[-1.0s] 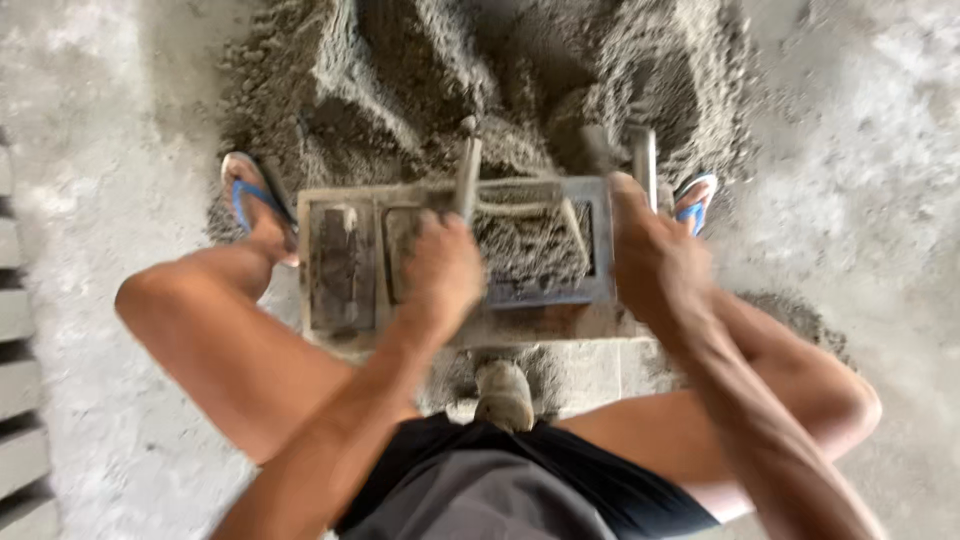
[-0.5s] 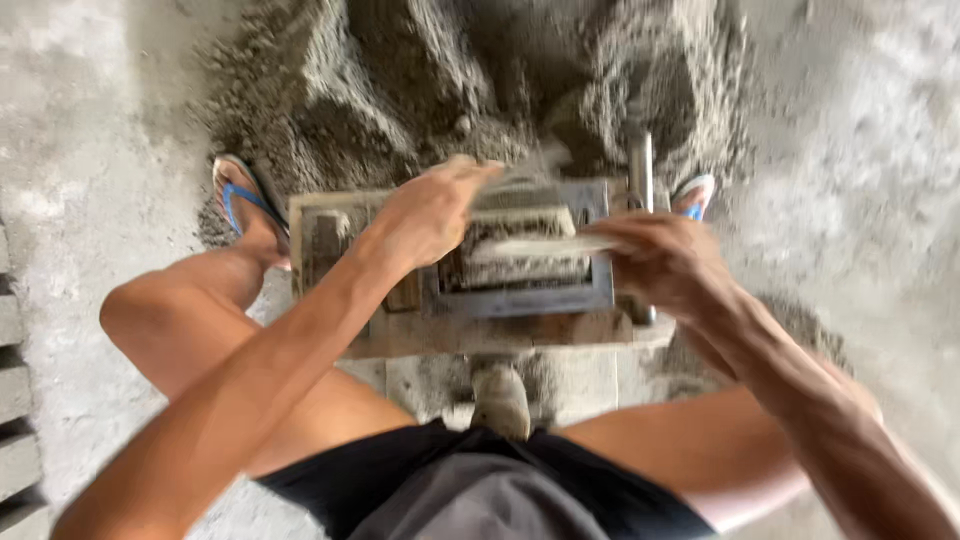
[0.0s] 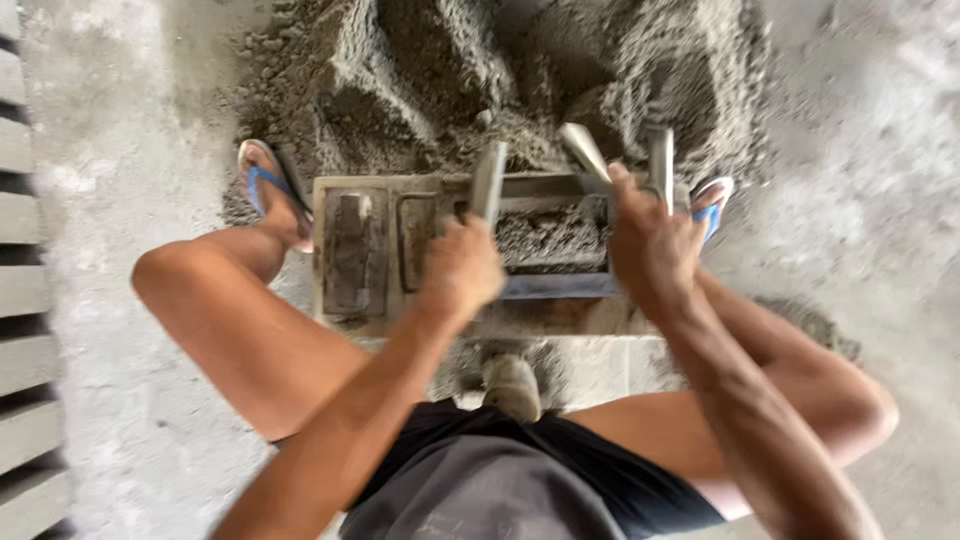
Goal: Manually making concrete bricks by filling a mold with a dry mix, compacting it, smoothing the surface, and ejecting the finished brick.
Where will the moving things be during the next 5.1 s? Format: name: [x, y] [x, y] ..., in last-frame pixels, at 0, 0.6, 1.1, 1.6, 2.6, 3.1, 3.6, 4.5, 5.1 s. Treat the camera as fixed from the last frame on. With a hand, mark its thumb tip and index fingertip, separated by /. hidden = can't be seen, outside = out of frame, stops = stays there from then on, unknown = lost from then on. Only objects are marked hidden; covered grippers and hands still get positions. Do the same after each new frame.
flat rectangular scraper plate: [487, 187] [562, 213] [402, 174] [520, 106] [499, 126] stops
flat rectangular scraper plate: [588, 156] [541, 262] [695, 190] [570, 118] [585, 124] stops
wooden tamper block with handle: hidden hidden hidden hidden [285, 406] [165, 216] [572, 219] [560, 232] [529, 230]
metal pipe: [662, 187] [662, 187] [662, 187] [662, 187] [662, 187] [662, 187] [657, 222] [690, 226] [568, 291]
left hand: [484, 268]/[473, 242] [513, 224]/[545, 215] [394, 203]/[383, 192] [506, 143]/[494, 122] [312, 397]/[285, 394] [165, 217]/[145, 175] [608, 257]/[583, 201] [583, 263]/[556, 201] [494, 287]/[484, 199]
right hand: [620, 221]/[599, 202] [609, 254]/[587, 256] [668, 225]/[678, 242] [596, 146]/[600, 140] [173, 378]/[178, 369] [650, 159]/[649, 142] [644, 218]/[661, 217] [679, 223]/[697, 195] [555, 263]/[554, 300]

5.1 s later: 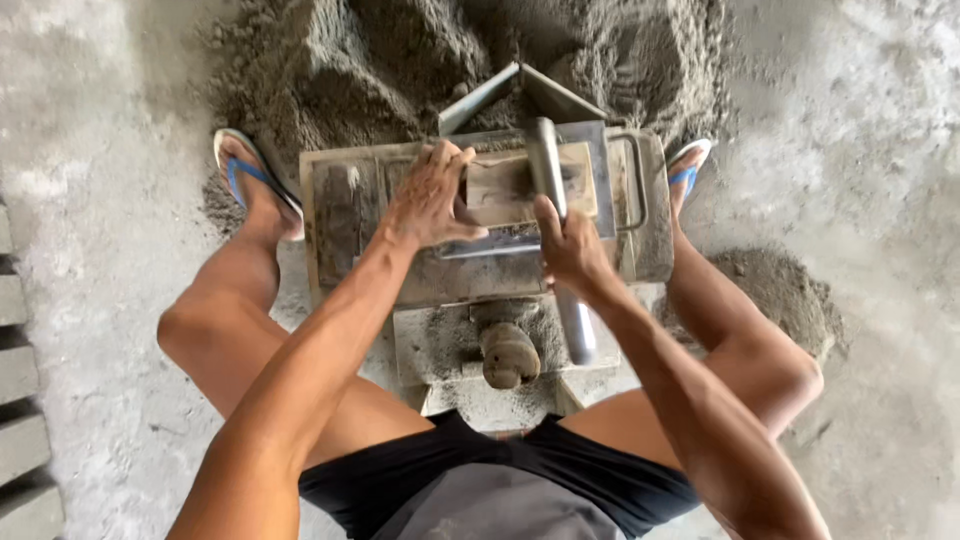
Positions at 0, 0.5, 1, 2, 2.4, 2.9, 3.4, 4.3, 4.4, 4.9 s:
wooden tamper block with handle: [518, 187] [518, 185] [509, 201] [509, 192] [545, 179] [540, 186] [107, 271] hidden hidden hidden
metal pipe: [559, 240] [564, 237] [566, 250] [558, 165] [638, 229] [616, 176] stops
left hand: [489, 245]/[473, 162] [486, 248]/[474, 163] [485, 246]/[469, 165] [486, 251]/[472, 162] [542, 230]/[536, 163] [560, 201]/[544, 167] [153, 276]/[113, 247] [433, 175]/[427, 145] [498, 192]/[491, 153] [607, 215]/[594, 167]
right hand: [547, 207]/[548, 248] [555, 198]/[540, 242] [550, 191]/[547, 234] [564, 188]/[560, 207] [627, 186]/[618, 236] [600, 198]/[579, 174] [145, 279]/[104, 237] [537, 215]/[541, 186] [557, 213]/[575, 177] [730, 255]/[715, 241]

